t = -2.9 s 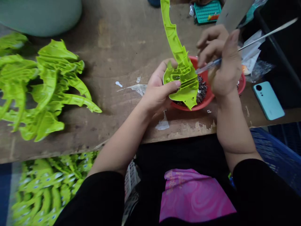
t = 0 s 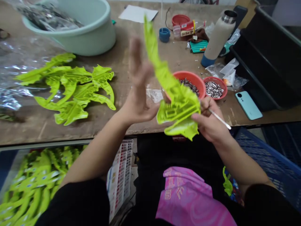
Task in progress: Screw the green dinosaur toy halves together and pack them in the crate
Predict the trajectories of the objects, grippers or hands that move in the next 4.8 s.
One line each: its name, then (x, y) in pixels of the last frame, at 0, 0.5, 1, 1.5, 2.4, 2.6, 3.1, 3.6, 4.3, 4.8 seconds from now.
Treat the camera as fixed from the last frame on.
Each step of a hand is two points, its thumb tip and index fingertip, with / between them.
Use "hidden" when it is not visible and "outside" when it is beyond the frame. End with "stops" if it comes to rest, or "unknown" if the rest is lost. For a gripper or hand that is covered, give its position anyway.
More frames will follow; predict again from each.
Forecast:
clear-handled screwdriver: (217, 117) (190, 90) (186, 94) (197, 77) (201, 72) (200, 73) (193, 81) (193, 83) (198, 75) (199, 74)
green dinosaur toy half: (175, 94) (159, 55) (163, 64) (165, 64) (165, 66) (166, 66) stops
left hand: (170, 113)/(167, 90) (157, 58)/(167, 52) (161, 68)/(161, 57) (162, 68)/(156, 50) (161, 69)/(159, 56) (160, 69)/(155, 51) (158, 68)/(155, 50) (160, 68)/(156, 52) (165, 68)/(162, 55) (164, 70)/(156, 51)
right hand: (186, 116)/(204, 108) (171, 80)/(179, 74) (183, 96)/(183, 90) (177, 79)/(192, 74) (185, 68)/(198, 69) (182, 69)/(198, 69) (184, 83)/(192, 80) (185, 86)/(192, 81) (182, 76)/(194, 71) (181, 74)/(196, 71)

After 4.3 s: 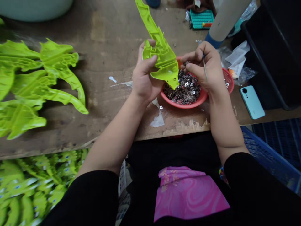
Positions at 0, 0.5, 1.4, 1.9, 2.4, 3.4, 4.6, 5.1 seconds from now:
clear-handled screwdriver: (205, 66) (206, 65) (204, 66) (205, 70) (201, 71) (196, 69) (194, 73) (196, 72)
green dinosaur toy half: (161, 49) (161, 49) (161, 48) (162, 49) (161, 49) (162, 50) hidden (167, 51)
left hand: (158, 53)/(151, 29) (156, 55)/(141, 19) (157, 59)/(154, 44) (157, 60)/(153, 45) (156, 60)/(154, 45) (160, 62)/(155, 45) unknown
right hand: (183, 66)/(200, 59) (181, 62)/(203, 60) (178, 66)/(200, 61) (182, 66)/(202, 64) (189, 72)/(198, 67) (177, 66)/(196, 63) (169, 66)/(186, 68) (173, 56)/(189, 66)

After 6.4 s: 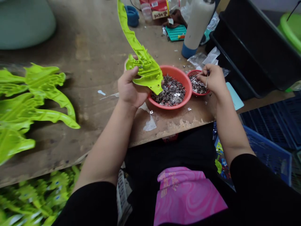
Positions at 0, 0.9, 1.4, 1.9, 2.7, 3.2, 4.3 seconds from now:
clear-handled screwdriver: (207, 78) (200, 79) (212, 69) (217, 67) (201, 78) (205, 65) (174, 78)
green dinosaur toy half: (143, 60) (146, 62) (146, 62) (146, 62) (146, 63) (146, 62) (154, 64)
left hand: (141, 66)/(139, 55) (143, 70)/(141, 53) (144, 73)/(140, 60) (145, 73)/(141, 60) (145, 72)/(144, 44) (146, 72)/(146, 58) (155, 80)/(153, 65)
right hand: (199, 79)/(205, 75) (195, 81)/(199, 77) (193, 70)/(206, 66) (193, 65)/(207, 64) (195, 78)/(199, 76) (188, 68)/(200, 63) (152, 84)/(173, 84)

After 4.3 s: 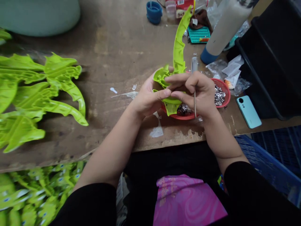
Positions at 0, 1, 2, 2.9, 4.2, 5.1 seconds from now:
clear-handled screwdriver: (195, 91) (192, 93) (176, 81) (174, 84) (207, 82) (203, 87)
green dinosaur toy half: (175, 72) (175, 107) (169, 70) (175, 73) (177, 82) (178, 77)
left hand: (174, 92)/(173, 72) (161, 107)/(182, 94) (169, 80)/(162, 70) (180, 86)/(166, 76) (181, 97)/(175, 84) (183, 96)/(174, 87)
right hand: (170, 94)/(192, 97) (171, 95)/(190, 99) (173, 82)/(182, 84) (172, 84)/(190, 84) (185, 80)/(180, 93) (179, 80)/(169, 91)

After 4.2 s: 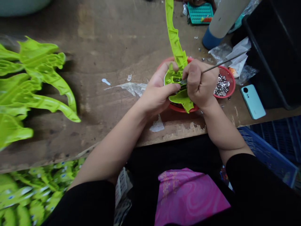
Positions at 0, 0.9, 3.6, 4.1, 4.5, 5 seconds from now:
clear-handled screwdriver: (214, 67) (209, 73) hidden (251, 149) (225, 155) (215, 64)
green dinosaur toy half: (179, 68) (181, 62) (224, 164) (235, 196) stops
green dinosaur toy half: (27, 98) (27, 98) (27, 98) (21, 93) (82, 73) (178, 41)
right hand: (188, 64)/(182, 82) (182, 63)/(170, 80) (224, 151)/(227, 152) (248, 141)/(238, 137) (200, 160)/(206, 122) (196, 40)/(189, 36)

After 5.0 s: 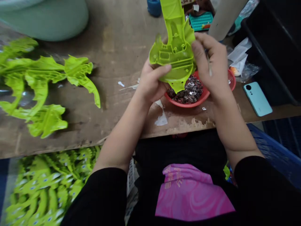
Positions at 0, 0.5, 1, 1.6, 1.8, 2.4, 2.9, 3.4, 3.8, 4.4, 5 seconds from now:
clear-handled screwdriver: (208, 63) (193, 79) (204, 64) (195, 71) (197, 69) (196, 70) (197, 71) (193, 74) (212, 76) (231, 77) (226, 76)
green dinosaur toy half: (175, 47) (157, 54) (166, 57) (168, 56) (167, 57) (167, 59) (168, 58) (165, 59) (163, 60) (166, 61) (170, 62)
small metal clip: hidden hidden (184, 68) (175, 75) (177, 74) (175, 74) (176, 71) hidden hidden hidden hidden
left hand: (172, 61)/(171, 42) (156, 60)/(155, 43) (175, 75)/(162, 58) (178, 71)/(164, 60) (175, 73)/(163, 60) (178, 74)/(164, 61) (180, 83)/(169, 67) unknown
right hand: (189, 45)/(185, 42) (183, 84)/(186, 81) (184, 64)/(199, 63) (172, 72)/(190, 73) (175, 64)/(194, 71) (172, 73)/(190, 71) (175, 69)/(194, 71) (170, 73)/(185, 79) (217, 78)/(216, 74) (220, 79)/(217, 72) (214, 77)/(219, 73)

